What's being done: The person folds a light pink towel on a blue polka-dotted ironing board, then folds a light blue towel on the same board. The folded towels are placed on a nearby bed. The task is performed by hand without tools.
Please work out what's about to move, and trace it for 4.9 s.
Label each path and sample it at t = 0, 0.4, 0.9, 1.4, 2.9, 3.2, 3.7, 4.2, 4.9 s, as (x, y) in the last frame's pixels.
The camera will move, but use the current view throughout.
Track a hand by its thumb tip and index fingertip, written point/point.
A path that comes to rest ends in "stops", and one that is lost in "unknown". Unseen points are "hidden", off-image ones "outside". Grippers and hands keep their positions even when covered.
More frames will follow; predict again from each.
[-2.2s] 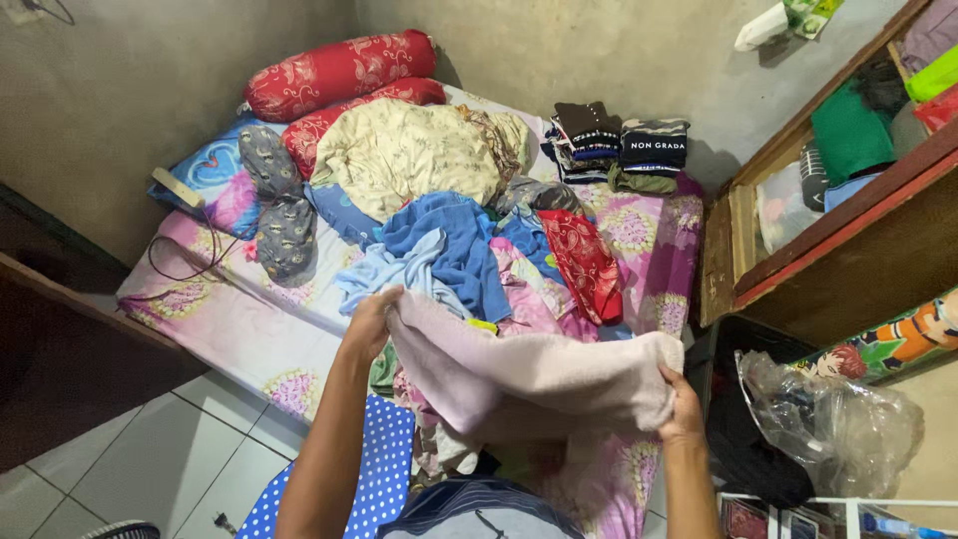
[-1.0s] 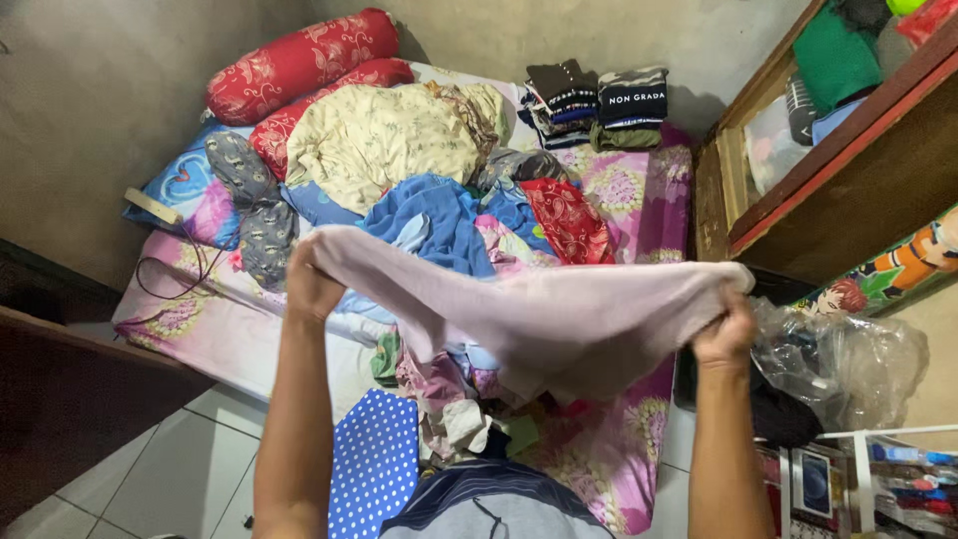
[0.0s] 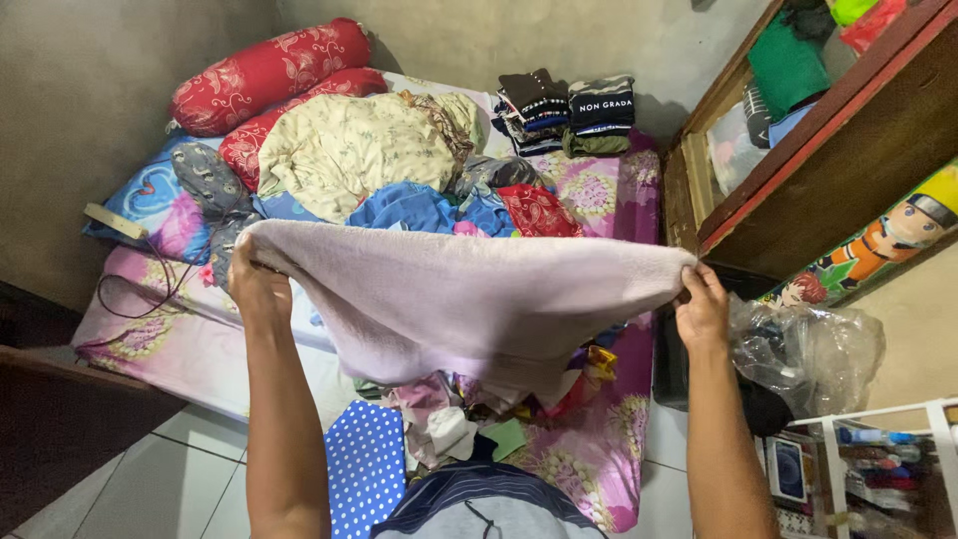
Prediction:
light pink towel: (472, 299) (464, 301) (458, 290) (457, 303) (210, 427) (61, 518) outside outside outside
left hand: (244, 236)/(254, 229) (223, 235)/(234, 232) (199, 247)/(214, 245) (184, 268)/(212, 283) outside outside outside outside outside
right hand: (692, 262)/(694, 253) (681, 250)/(695, 228) (697, 237)/(701, 226) (727, 241)/(726, 230) (406, 178)/(430, 133) (241, 170)/(248, 114) (141, 158)/(147, 143) (101, 172)/(105, 169) (266, 286)/(255, 272)

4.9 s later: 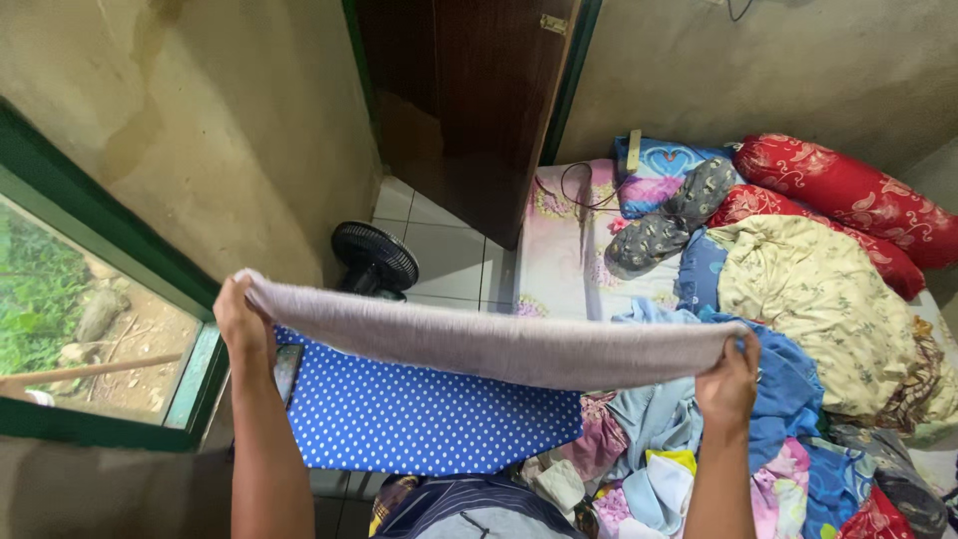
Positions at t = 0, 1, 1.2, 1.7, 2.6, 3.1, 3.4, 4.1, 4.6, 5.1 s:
light pink towel: (491, 341) (458, 467) (450, 471) (434, 456) (446, 446) (440, 442) (434, 453) (427, 477) (395, 451) (350, 372)
left hand: (241, 279)/(254, 286) (306, 510)/(304, 521) (294, 519)/(290, 532) (261, 458)/(269, 466) (333, 360)/(330, 366) (356, 455)/(344, 460) (407, 525)/(386, 537) outside (345, 476)/(346, 470) (293, 355)/(299, 358)
right hand: (729, 342)/(741, 328) outside outside (619, 500)/(618, 486) (616, 439)/(627, 433) (507, 438)/(517, 409) (479, 443)/(482, 411) (457, 445)/(470, 423) (453, 414)/(450, 408) (420, 347)/(419, 337)

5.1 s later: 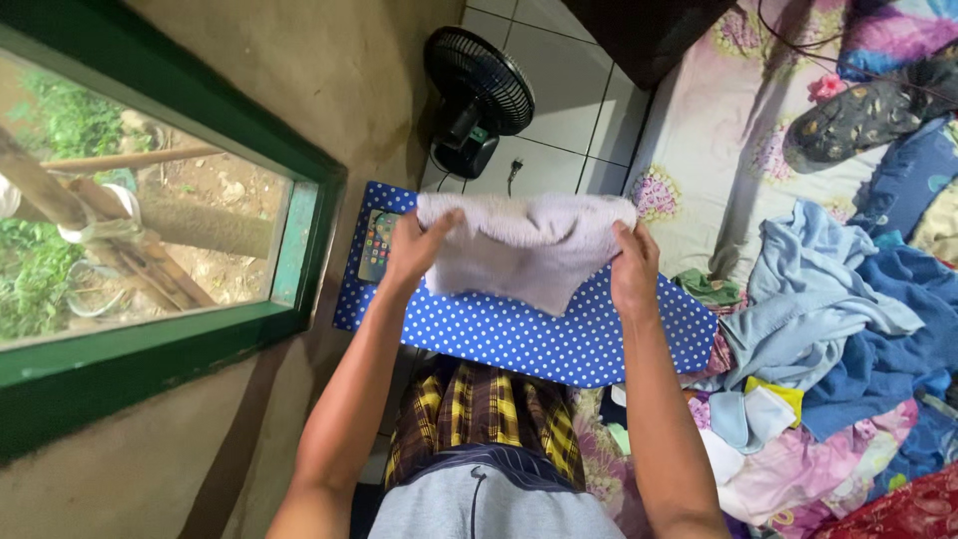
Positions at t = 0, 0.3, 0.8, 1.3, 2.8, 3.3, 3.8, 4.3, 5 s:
light pink towel: (524, 247) (549, 174) (515, 274) (510, 266) (527, 264) (526, 276) (527, 291) (518, 292) (524, 302)
left hand: (455, 217)/(456, 217) (441, 195)/(452, 197) (439, 316)/(437, 314) (443, 287)/(433, 292) (454, 258)/(448, 253) (452, 289)/(433, 287) (453, 320)/(441, 318) (455, 283)/(441, 279) (466, 289)/(456, 284)
right hand: (621, 229)/(614, 213) (664, 233)/(665, 212) (568, 333)/(578, 334) (560, 307)/(571, 306) (590, 295)/(588, 298) (568, 324)/(583, 323) (571, 349)/(589, 348) (566, 308)/(588, 311) (579, 317)/(587, 315)

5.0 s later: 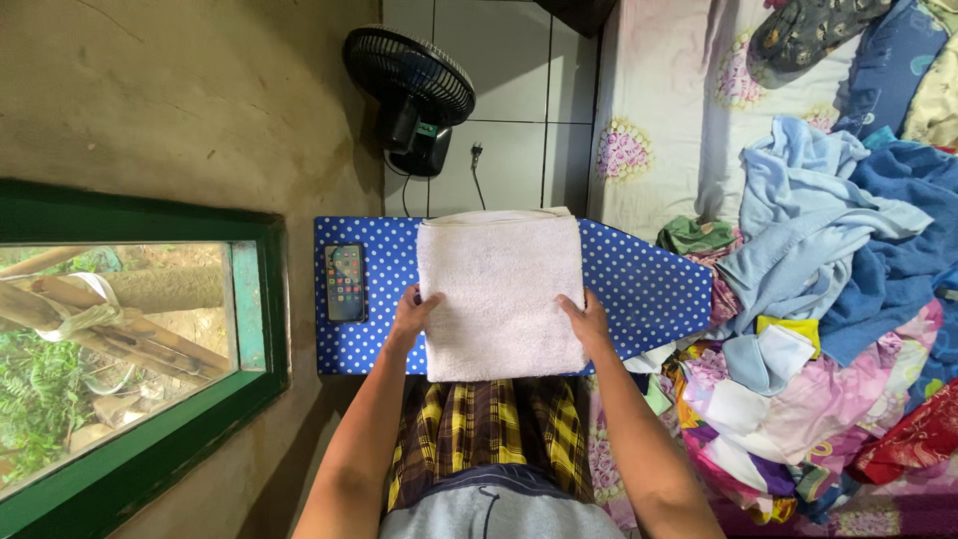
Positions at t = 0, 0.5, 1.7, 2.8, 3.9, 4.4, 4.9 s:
light pink towel: (501, 295) (516, 295) (532, 304) (533, 298) (531, 296) (538, 304) (533, 313)
left hand: (440, 295)/(430, 291) (473, 341)/(468, 353) (531, 350)/(508, 291) (525, 382)/(525, 386) (521, 388)/(502, 359) (519, 396)/(513, 370) (517, 394)/(507, 371)
right hand: (559, 298)/(569, 293) (569, 272)/(593, 247) (609, 344)/(631, 318) (622, 305)/(626, 300) (618, 274)/(613, 268) (634, 310)/(605, 289) (626, 333)/(599, 314)

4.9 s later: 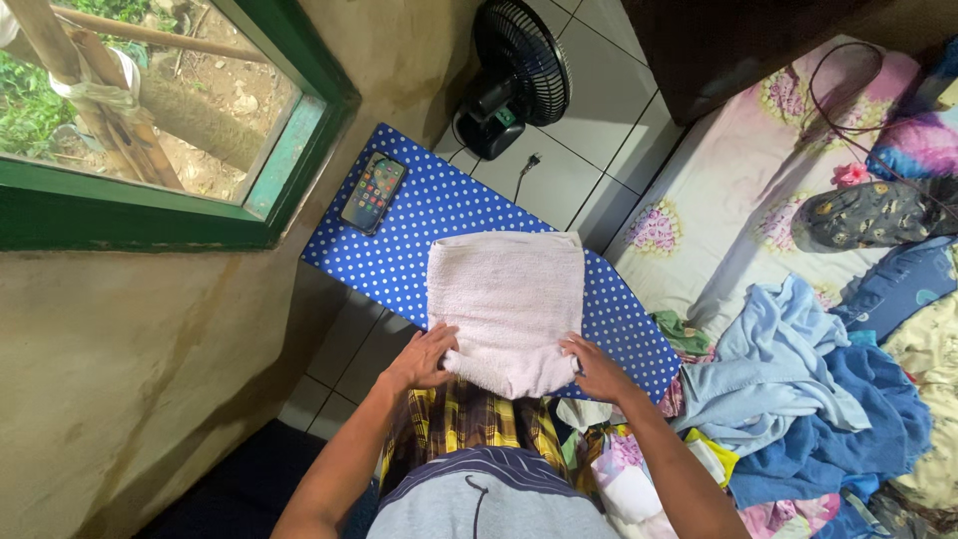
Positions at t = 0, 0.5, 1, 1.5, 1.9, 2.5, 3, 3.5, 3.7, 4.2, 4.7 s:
light pink towel: (506, 311) (507, 299) (505, 286) (500, 282) (498, 280) stops
left hand: (451, 375)/(454, 350) (439, 315)/(433, 294) (432, 273)/(425, 269) (429, 267)/(422, 269) (421, 250)/(407, 247) (494, 284)/(482, 247) (494, 274)/(484, 240) (492, 274)/(486, 240) (490, 277)/(485, 243) (450, 277)/(438, 245) (495, 283)/(487, 245)
right hand: (577, 374)/(563, 345) (585, 319)/(589, 306) (580, 279)/(584, 276) (576, 267)/(582, 264) (586, 265)/(598, 254) (489, 288)/(495, 252) (491, 279)/(492, 247) (509, 275)/(517, 247) (519, 277)/(530, 248) (570, 293)/(588, 268) (499, 279)/(502, 250)

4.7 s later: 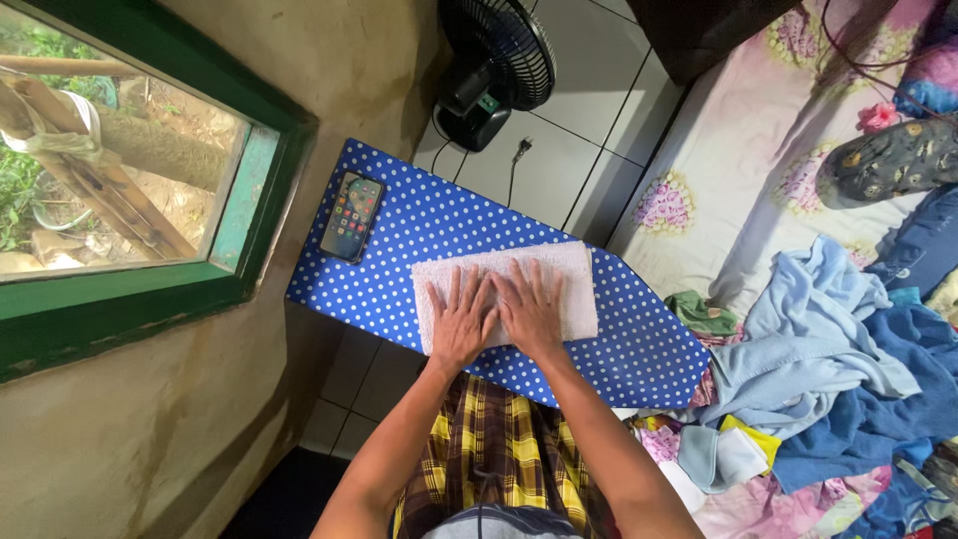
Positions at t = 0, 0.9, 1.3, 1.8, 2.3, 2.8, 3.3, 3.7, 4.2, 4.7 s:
light pink towel: (504, 298) (507, 295) (505, 294) (517, 358) (504, 292) (504, 281) (496, 292) (496, 297) (513, 335) (514, 333)
left hand: (497, 310)/(483, 271) (450, 361)/(439, 305) (444, 356)/(447, 312) (427, 344)/(425, 323) (435, 278)/(414, 254) (481, 290)/(465, 253) (427, 309)/(393, 286) (429, 328)/(412, 322) (460, 386)/(432, 369) (450, 378)/(451, 361)
right hand: (502, 303)/(501, 272) (599, 311)/(622, 281) (571, 313)/(582, 310) (605, 302)/(612, 306) (497, 290)/(509, 261) (486, 288)/(482, 254) (585, 280)/(605, 269) (557, 298)/(581, 289) (585, 326)/(611, 314) (583, 303)/(598, 294)

